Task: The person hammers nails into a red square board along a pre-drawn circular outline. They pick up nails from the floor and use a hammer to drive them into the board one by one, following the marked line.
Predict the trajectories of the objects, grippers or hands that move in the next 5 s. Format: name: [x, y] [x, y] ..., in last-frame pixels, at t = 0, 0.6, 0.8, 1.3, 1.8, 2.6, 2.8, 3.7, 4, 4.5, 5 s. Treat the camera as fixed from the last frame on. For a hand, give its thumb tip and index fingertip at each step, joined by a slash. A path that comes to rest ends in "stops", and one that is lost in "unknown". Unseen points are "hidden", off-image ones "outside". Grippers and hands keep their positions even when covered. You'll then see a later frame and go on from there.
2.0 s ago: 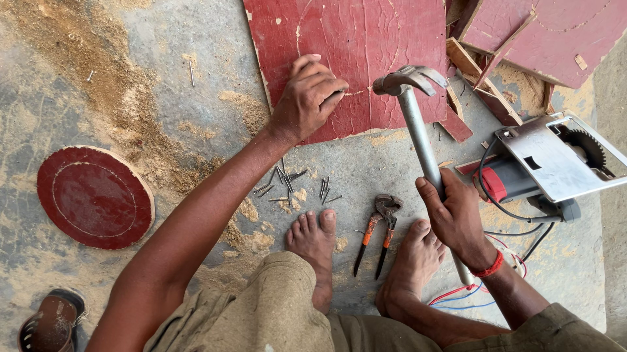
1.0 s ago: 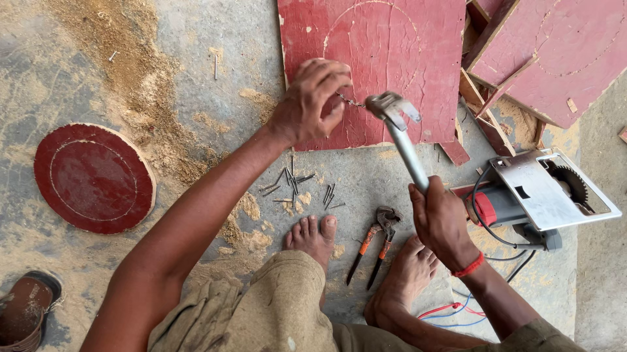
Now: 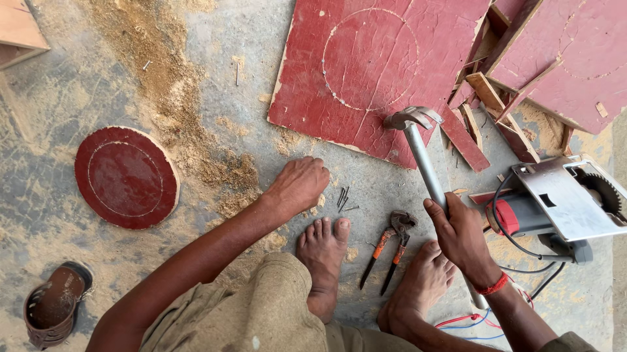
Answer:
steel claw hammer: [428, 172] [430, 170] [429, 168] [428, 165] [407, 150] [417, 135] [383, 145] [450, 166] stops
thin metal nail: hidden [332, 123] [345, 106] [348, 99] [347, 104] [349, 104] hidden hidden hidden hidden hidden
left hand: [309, 178]/[311, 179] [338, 128]/[339, 118] [346, 111]/[345, 102] [347, 104]/[346, 93] [347, 105]/[339, 91] [315, 103]/[314, 92] [317, 100]/[316, 89] [309, 178]/[314, 175] [309, 180]/[313, 175] [313, 173]/[313, 176] [310, 178]/[311, 179]
right hand: [427, 202]/[441, 217] [427, 200]/[442, 215] [427, 199]/[442, 215] [423, 196]/[439, 213] [407, 188]/[420, 194] [417, 176]/[435, 184] [397, 179]/[414, 178] [443, 199]/[446, 213] stops

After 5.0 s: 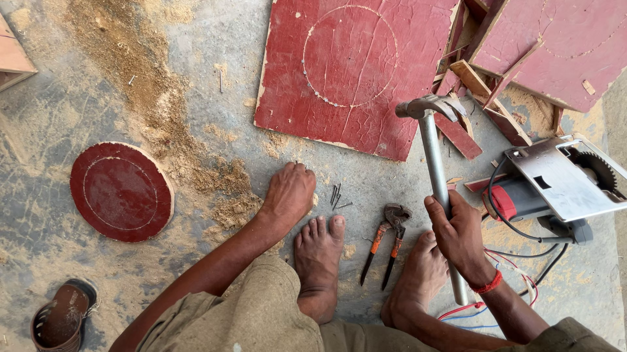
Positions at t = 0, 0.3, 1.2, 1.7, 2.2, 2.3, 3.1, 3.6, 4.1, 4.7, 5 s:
steel claw hammer: [436, 164] [437, 165] [436, 165] [426, 157] [407, 148] [404, 145] [455, 167] [438, 151] [418, 177] [424, 176] [425, 177]
thin metal nail: hidden [335, 125] [351, 100] [352, 99] [348, 101] [348, 100] [353, 109] hidden hidden hidden hidden
thin metal nail: hidden hidden hidden hidden hidden hidden hidden hidden hidden [306, 175] [321, 136]
left hand: [299, 185]/[300, 186] [337, 132]/[337, 125] [351, 102]/[349, 94] [353, 101]/[351, 95] [353, 101]/[356, 81] [350, 103]/[352, 76] [329, 100]/[335, 85] [336, 98]/[317, 74] [305, 181]/[299, 173] [307, 175]/[302, 171] [321, 141]/[323, 138]
right hand: [429, 199]/[434, 210] [430, 200]/[437, 212] [430, 199]/[435, 211] [421, 192]/[428, 204] [407, 187]/[417, 192] [405, 185]/[416, 189] [432, 203]/[438, 205] [431, 191]/[443, 208] [419, 206]/[433, 214] stops

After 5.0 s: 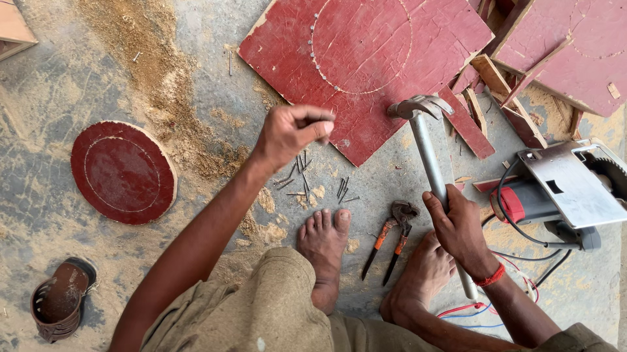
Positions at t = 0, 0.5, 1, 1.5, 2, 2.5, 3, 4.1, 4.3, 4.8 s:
steel claw hammer: [431, 166] [431, 164] [430, 159] [395, 135] [392, 135] [404, 130] [438, 137] [426, 165] [424, 163] [423, 157]
thin metal nail: [328, 119] [346, 82] [349, 84] [339, 89] [336, 90] [343, 91] hidden hidden hidden hidden
thin metal nail: hidden hidden hidden hidden hidden hidden hidden [341, 190] [327, 147] [337, 87]
left hand: [328, 124]/[331, 121] [347, 83]/[347, 77] [350, 81]/[350, 77] [346, 88]/[349, 58] [346, 95]/[348, 59] [313, 76]/[318, 57] [325, 83]/[313, 60] [339, 195]/[332, 187] [334, 150]/[331, 145] [337, 86]/[339, 81]
right hand: [426, 195]/[437, 208] [426, 192]/[441, 207] [423, 189]/[437, 202] [399, 171]/[416, 174] [399, 175]/[416, 183] [410, 170]/[429, 176] [429, 176]/[444, 191] [422, 193]/[440, 207] [422, 192]/[440, 205] [421, 188]/[441, 201]

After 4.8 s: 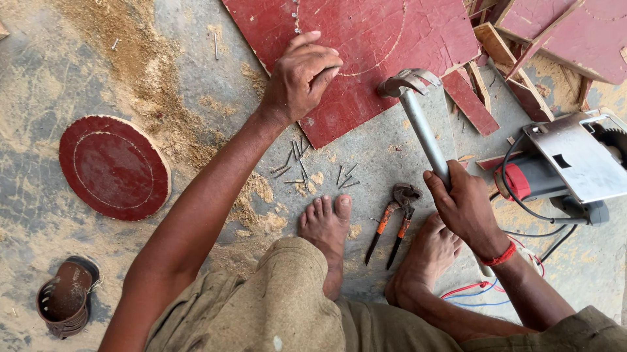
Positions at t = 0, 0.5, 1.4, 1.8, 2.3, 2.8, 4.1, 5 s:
steel claw hammer: [428, 143] [427, 143] [409, 127] [400, 122] [394, 120] [390, 125] [448, 136] [433, 138]
thin metal nail: [338, 69] [337, 72] [335, 76] [335, 72] [332, 72] [324, 72] hidden hidden
left hand: [338, 68]/[340, 63] [337, 68]/[339, 66] [337, 72]/[345, 50] [340, 77]/[341, 54] [339, 77]/[338, 55] [299, 66]/[321, 52] [356, 69]/[358, 64] [356, 75]/[358, 70]
right hand: [426, 175]/[447, 188] [426, 180]/[437, 186] [411, 169]/[423, 171] [404, 167]/[416, 164] [400, 162]/[418, 161] [403, 162]/[421, 159] [443, 175]/[452, 186] [430, 176]/[438, 182]

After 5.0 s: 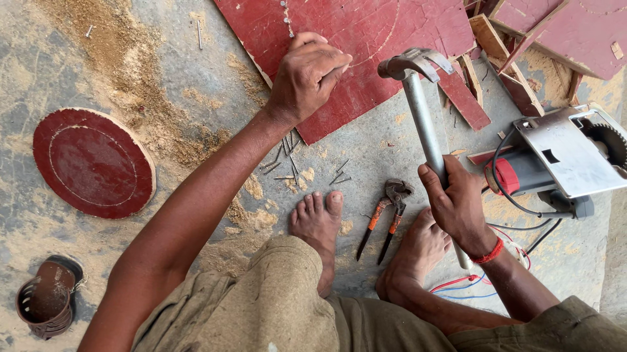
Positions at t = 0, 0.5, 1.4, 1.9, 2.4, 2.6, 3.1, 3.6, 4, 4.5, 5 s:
steel claw hammer: [425, 130] [408, 121] [426, 139] [444, 115] [421, 134] [426, 134] [427, 135] [426, 131] [428, 128] [408, 128] [381, 117]
thin metal nail: hidden hidden hidden hidden hidden hidden [324, 97] [332, 73] [330, 71] [328, 75] [322, 76]
left hand: [346, 65]/[348, 60] [349, 75]/[350, 43] [334, 72]/[339, 34] [332, 61]/[319, 43] [337, 158]/[326, 151] [346, 175]/[337, 170] [322, 101]/[324, 103] [332, 73]/[331, 70] [330, 72]/[330, 67] [331, 77]/[332, 69] [329, 82]/[333, 45]
right hand: [421, 169]/[430, 175] [409, 163]/[422, 167] [422, 176]/[434, 175] [437, 161]/[453, 177] [421, 166]/[437, 178] [424, 168]/[438, 183] [425, 168]/[440, 182] [424, 166]/[441, 179] [425, 164]/[441, 178] [410, 166]/[423, 172] [393, 160]/[410, 162]

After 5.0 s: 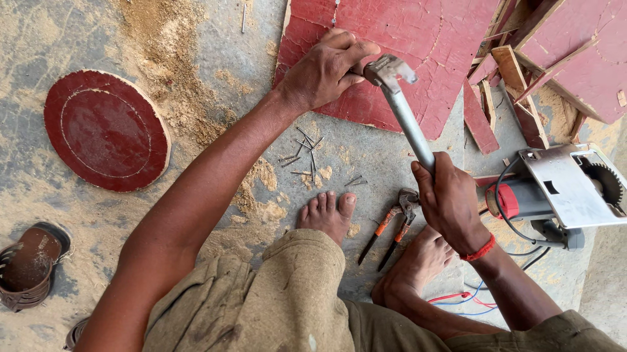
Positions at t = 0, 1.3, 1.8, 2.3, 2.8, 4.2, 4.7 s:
steel claw hammer: [409, 123] [440, 148] [443, 150] [444, 146] [442, 146] [451, 126] [443, 143]
red square board with drawn circle: [387, 32] [387, 32] [387, 32] [387, 32] [387, 32] [385, 30] [386, 19]
thin metal nail: [353, 180] [353, 180] [358, 180] [373, 72] [375, 74] [366, 77] hidden
left hand: [361, 81]/[376, 45] [339, 150]/[328, 140] [354, 175]/[356, 173] [373, 70]/[376, 66] [373, 75]/[377, 69] [352, 75]/[349, 40] [364, 169]/[356, 160]
right hand: [415, 166]/[429, 171] [435, 178]/[444, 194] [437, 179]/[446, 196] [438, 180]/[449, 195] [435, 180]/[446, 192] [440, 173]/[454, 188] [440, 179]/[452, 189]

